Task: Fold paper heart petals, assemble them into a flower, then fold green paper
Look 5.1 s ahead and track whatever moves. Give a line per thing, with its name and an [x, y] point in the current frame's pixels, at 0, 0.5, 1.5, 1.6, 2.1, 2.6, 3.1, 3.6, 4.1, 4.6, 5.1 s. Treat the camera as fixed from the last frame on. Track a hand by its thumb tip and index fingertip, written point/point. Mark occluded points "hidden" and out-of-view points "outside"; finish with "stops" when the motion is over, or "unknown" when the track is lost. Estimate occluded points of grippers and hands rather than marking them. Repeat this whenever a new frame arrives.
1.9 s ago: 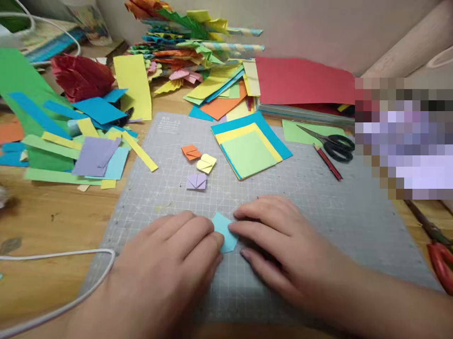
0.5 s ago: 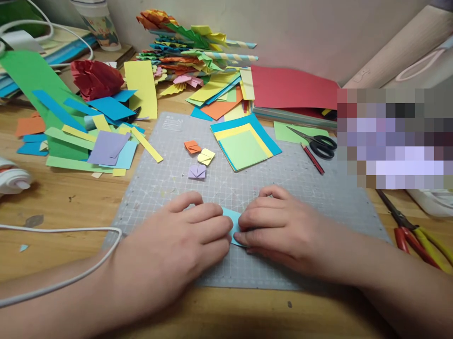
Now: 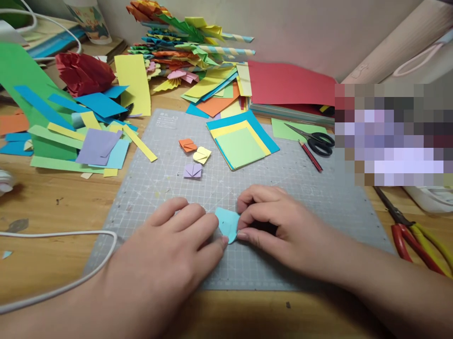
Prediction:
light blue folded paper: [227, 225] [228, 224] [227, 222] [227, 222] [227, 222] [230, 222] [231, 222] [229, 222] [234, 219] [246, 224] [250, 167]
left hand: [208, 259]/[219, 253] [211, 254]/[225, 251] [216, 267]/[235, 248] [216, 263]/[236, 246] [223, 271]/[234, 244] [226, 271]/[235, 247] [225, 271]/[235, 247] [219, 246]/[233, 246] [223, 230]/[222, 236] [236, 226]/[221, 235] [252, 180]/[238, 195]
right hand: [240, 231]/[243, 236] [238, 225]/[240, 230] [238, 223]/[244, 232] [239, 222]/[245, 231] [239, 222]/[245, 229] [253, 233]/[245, 239] [257, 238]/[263, 259] [246, 240]/[241, 241] [248, 219]/[252, 198] [253, 232]/[271, 262] [251, 177]/[250, 199]

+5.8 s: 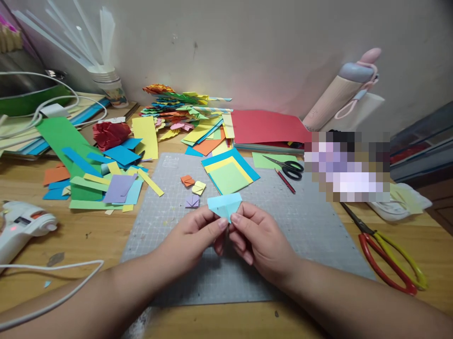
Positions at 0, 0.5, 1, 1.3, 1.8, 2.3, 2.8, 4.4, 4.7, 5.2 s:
light blue folded paper: [225, 207] [227, 212] [229, 213] [227, 218] [216, 215] [218, 221] stops
left hand: [230, 222]/[231, 231] [230, 227]/[229, 241] [229, 229]/[227, 246] [231, 233]/[224, 253] [223, 222]/[215, 232] [229, 226]/[218, 237] [227, 221]/[218, 232] stops
right hand: [230, 213]/[237, 231] [233, 219]/[235, 238] [235, 224]/[236, 244] [230, 229]/[235, 249] [226, 226]/[232, 245] [231, 226]/[243, 244] unknown

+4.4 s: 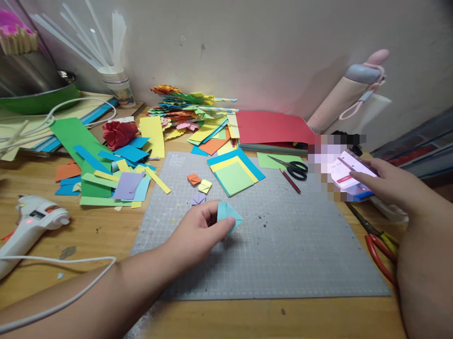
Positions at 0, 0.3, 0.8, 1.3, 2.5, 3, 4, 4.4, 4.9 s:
light blue folded paper: [228, 216] [228, 216] [228, 215] [227, 216] [226, 223] [237, 235] [234, 228] [228, 225] [227, 212]
left hand: [236, 220]/[228, 229] [234, 220]/[227, 229] [235, 220]/[228, 229] [236, 219]/[227, 230] [223, 205]/[218, 218] [235, 219]/[226, 229] [231, 215]/[222, 225] [232, 212]/[225, 218] [229, 214]/[227, 212]
right hand: [350, 172]/[355, 164] [348, 175]/[356, 164] [351, 168]/[358, 165] [349, 162]/[341, 171] [231, 208]/[237, 223] [237, 217]/[248, 233] [234, 217]/[242, 231] [232, 220]/[242, 233] [236, 217]/[238, 218]

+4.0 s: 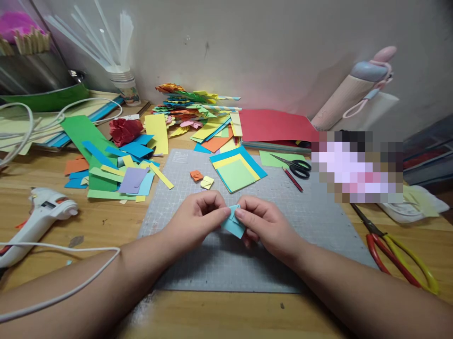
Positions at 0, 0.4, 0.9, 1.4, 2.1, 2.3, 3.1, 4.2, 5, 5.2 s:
light blue folded paper: [234, 221] [229, 218] [228, 206] [229, 218] stops
left hand: [231, 209]/[222, 218] [233, 205]/[226, 212] [230, 207]/[228, 206] [221, 220]/[218, 229] [223, 223]/[222, 227] [224, 220]/[219, 225] [224, 220]/[219, 217] [220, 217]/[216, 224] [212, 214]/[221, 220] [215, 215]/[221, 221]
right hand: [234, 210]/[243, 224] [233, 213]/[242, 226] [237, 211]/[238, 212] [236, 222]/[238, 230] [235, 223]/[235, 229] [234, 220]/[236, 226] [236, 219]/[235, 217] [236, 222]/[233, 228] [231, 237]/[225, 233] [227, 233]/[227, 240]

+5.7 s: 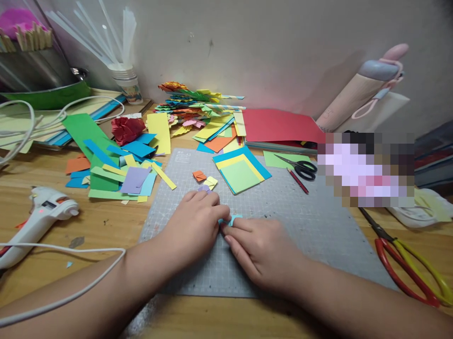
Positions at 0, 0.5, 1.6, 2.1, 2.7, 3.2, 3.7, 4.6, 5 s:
light blue folded paper: [231, 221] [231, 221] [231, 221] [230, 222] [235, 213] [238, 227] [235, 223] [240, 212] [237, 220]
left hand: [218, 217]/[224, 225] [213, 217]/[226, 222] [218, 218]/[224, 222] [222, 226]/[226, 225] [240, 213]/[235, 219] [245, 228]/[237, 237] [242, 225]/[229, 227] [230, 199]/[230, 204] [244, 217]/[230, 222]
right hand: [229, 239]/[227, 242] [245, 240]/[242, 246] [239, 234]/[243, 245] [242, 226]/[237, 225] [245, 208]/[251, 222] [240, 229]/[250, 234] [239, 224]/[251, 235] [243, 214]/[254, 229] [242, 217]/[251, 234]

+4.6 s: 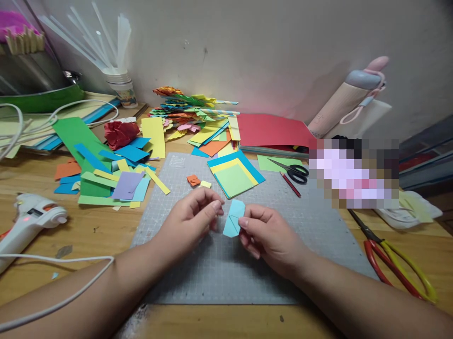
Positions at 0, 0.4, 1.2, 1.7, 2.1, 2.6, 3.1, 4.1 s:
light blue folded paper: [234, 218] [230, 226] [235, 241] [237, 223] [232, 216] [236, 243] [231, 229] [229, 231]
left hand: [223, 205]/[223, 210] [237, 223]/[224, 228] [241, 243]/[227, 247] [228, 220]/[229, 214] [232, 221]/[222, 223] [242, 240]/[224, 246] [235, 228]/[229, 235] [229, 224]/[224, 224]
right hand: [236, 220]/[247, 235] [235, 224]/[244, 240] [242, 233]/[261, 259] [239, 216]/[248, 236] [242, 215]/[241, 234] [231, 242]/[254, 251] [236, 228]/[250, 237] [232, 229]/[231, 236]

